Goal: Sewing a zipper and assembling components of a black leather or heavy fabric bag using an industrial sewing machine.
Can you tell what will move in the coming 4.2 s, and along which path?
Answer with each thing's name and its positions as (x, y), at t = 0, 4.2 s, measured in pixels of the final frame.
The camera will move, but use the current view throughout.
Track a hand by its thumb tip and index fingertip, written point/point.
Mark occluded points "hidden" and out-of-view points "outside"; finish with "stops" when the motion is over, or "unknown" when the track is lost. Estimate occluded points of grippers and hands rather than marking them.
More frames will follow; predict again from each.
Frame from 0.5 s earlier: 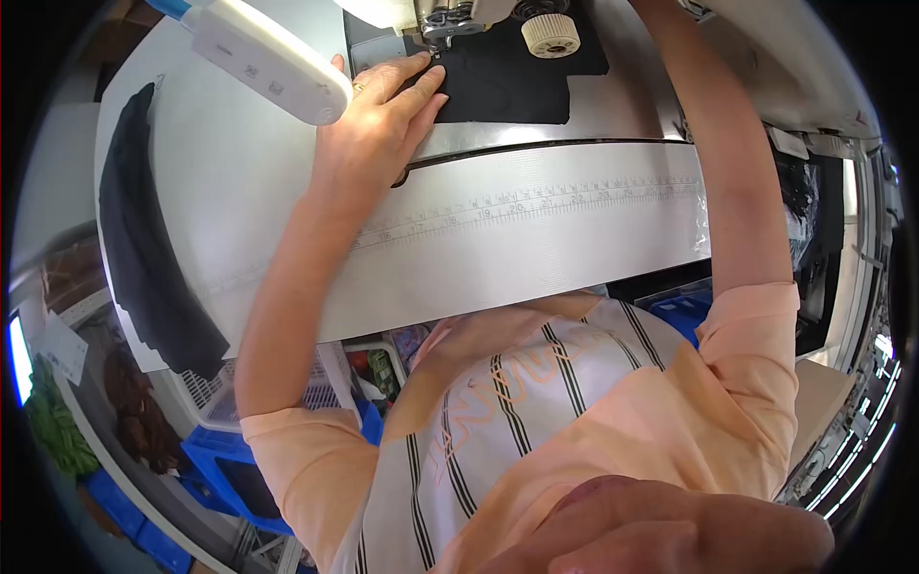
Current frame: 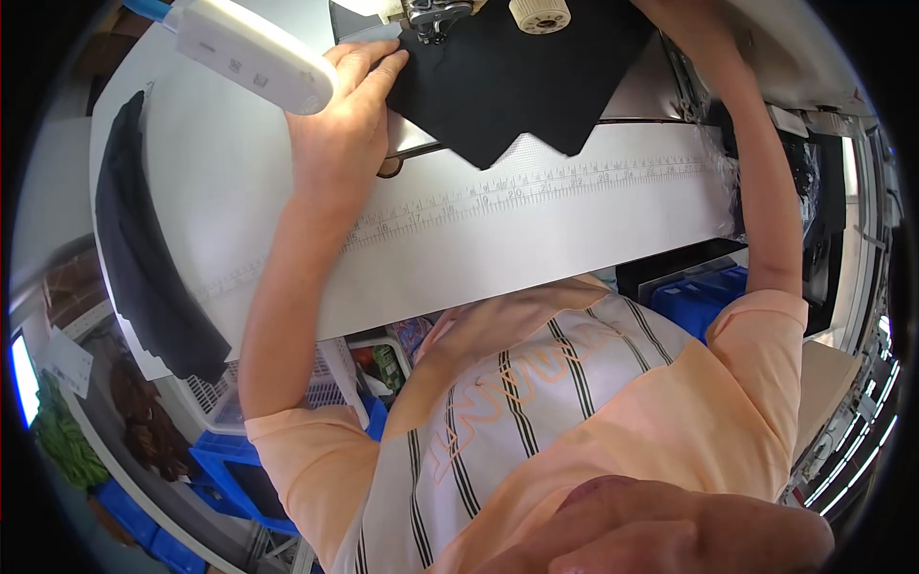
black fabric panel with zipper: (510, 79) (543, 116)
left hand: (403, 75)/(407, 56) (395, 119)/(426, 80)

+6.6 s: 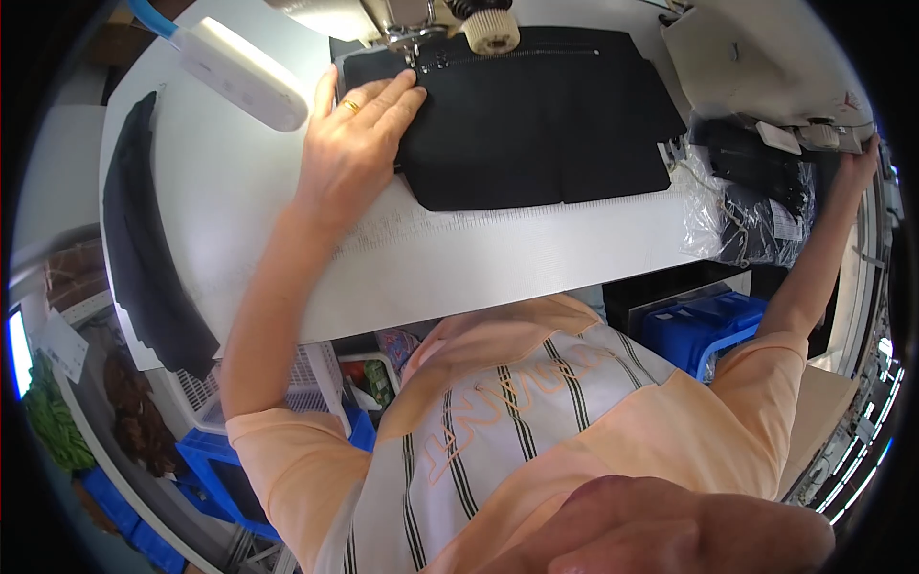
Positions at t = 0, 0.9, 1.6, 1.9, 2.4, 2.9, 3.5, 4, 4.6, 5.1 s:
black fabric panel with zipper: (528, 122) (532, 111) (513, 126) (520, 135) (513, 116) (491, 104) (500, 117) (515, 133) (511, 136) (507, 139)
left hand: (385, 122)/(414, 92) (391, 148)/(424, 106) (398, 142)/(436, 107) (414, 156)/(435, 124) (387, 153)/(409, 97) (377, 150)/(392, 87) (363, 155)/(387, 92) (379, 164)/(400, 99) (384, 151)/(417, 102) (377, 150)/(431, 96)

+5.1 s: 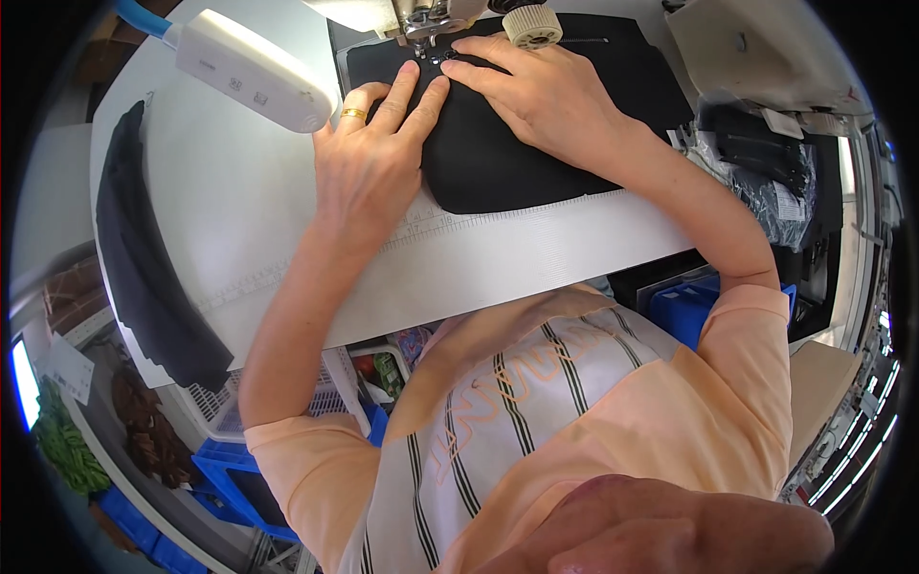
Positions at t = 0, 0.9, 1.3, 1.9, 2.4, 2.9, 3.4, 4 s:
black fabric panel with zipper: (524, 122) (543, 100) (520, 93) (532, 102) (538, 95) (541, 91) (539, 95) (537, 257)
left hand: (386, 136)/(444, 78) (395, 114)/(443, 65) (400, 107)/(448, 61) (389, 120)/(430, 68) (390, 123)/(425, 68) (390, 120)/(426, 70) (395, 118)/(430, 69) (405, 190)/(454, 147)

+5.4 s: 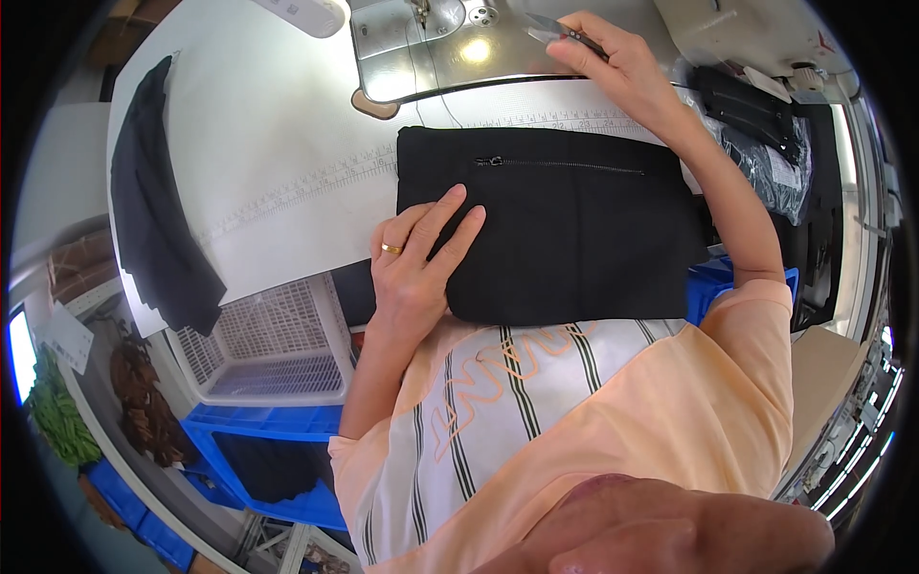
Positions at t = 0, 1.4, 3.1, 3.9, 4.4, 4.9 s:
black fabric panel with zipper: (553, 227) (522, 176) (453, 168) (431, 214) (426, 217) (471, 167)
metal thread snips: (570, 39) (646, 38) stops
left hand: (461, 250)/(472, 212) (394, 259)/(395, 163) (345, 129)/(336, 91) (431, 190)/(444, 172) (432, 196)/(456, 162) (459, 175)/(463, 156)
right hand: (544, 63)/(545, 51) (619, 124)/(609, 56) (556, 102)/(530, 80) (538, 193)/(524, 188) (548, 200)/(541, 202) (577, 182)/(567, 177)

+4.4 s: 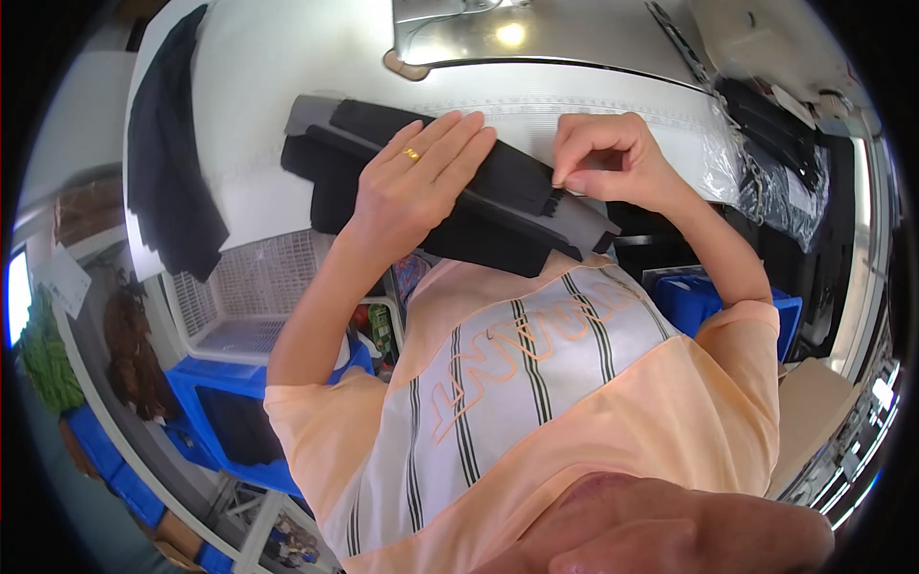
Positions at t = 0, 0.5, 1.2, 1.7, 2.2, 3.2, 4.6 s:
black fabric panel with zipper: (445, 187) (475, 170) (467, 155) (229, 471) (239, 407) stops
black fabric panel with slot: hidden hidden hidden hidden hidden (297, 99) (359, 128)
left hand: (456, 164)/(485, 133) (485, 149)/(493, 130) (429, 131)/(427, 127) (227, 470)/(225, 462) (227, 356)/(225, 350) (381, 85)/(382, 55) (51, 246)/(42, 230)
right hand: (571, 183)/(564, 185) (602, 171)/(593, 166) (617, 139)/(622, 139) (539, 57)/(523, 51) (606, 63)/(597, 56) (606, 56)/(621, 11) (466, 185)/(431, 144)

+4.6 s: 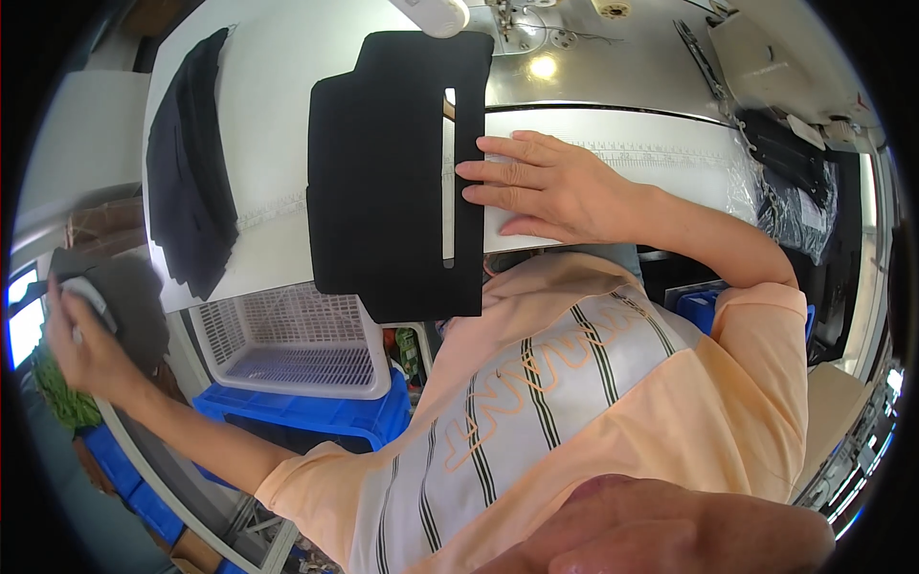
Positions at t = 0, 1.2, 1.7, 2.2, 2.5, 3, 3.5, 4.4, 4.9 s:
black fabric panel with slot: (399, 175) (333, 165) (363, 161) (355, 141) stops
black rectangular lining piece: hidden hidden (873, 231) (553, 155) (562, 190) (568, 180) (570, 168) (536, 193) (536, 170)
black zipper: hidden hidden hidden hidden hidden hidden hidden (777, 157) (774, 237)
left hand: (73, 294)/(60, 277) (295, 62)/(286, 40) (385, 126)/(381, 83) (506, 242)/(502, 183) (481, 245)/(490, 221) (480, 209)/(489, 191) (492, 244)/(490, 213) (487, 167)/(483, 126) (494, 148)/(492, 97)
right hand: (506, 228)/(472, 190) (836, 192)/(844, 190) (842, 198)/(843, 188) (606, 188)/(602, 152) (638, 231)/(635, 210) (640, 184)/(648, 180) (530, 280)/(524, 201) (794, 179)/(794, 165) (772, 208)/(776, 194)

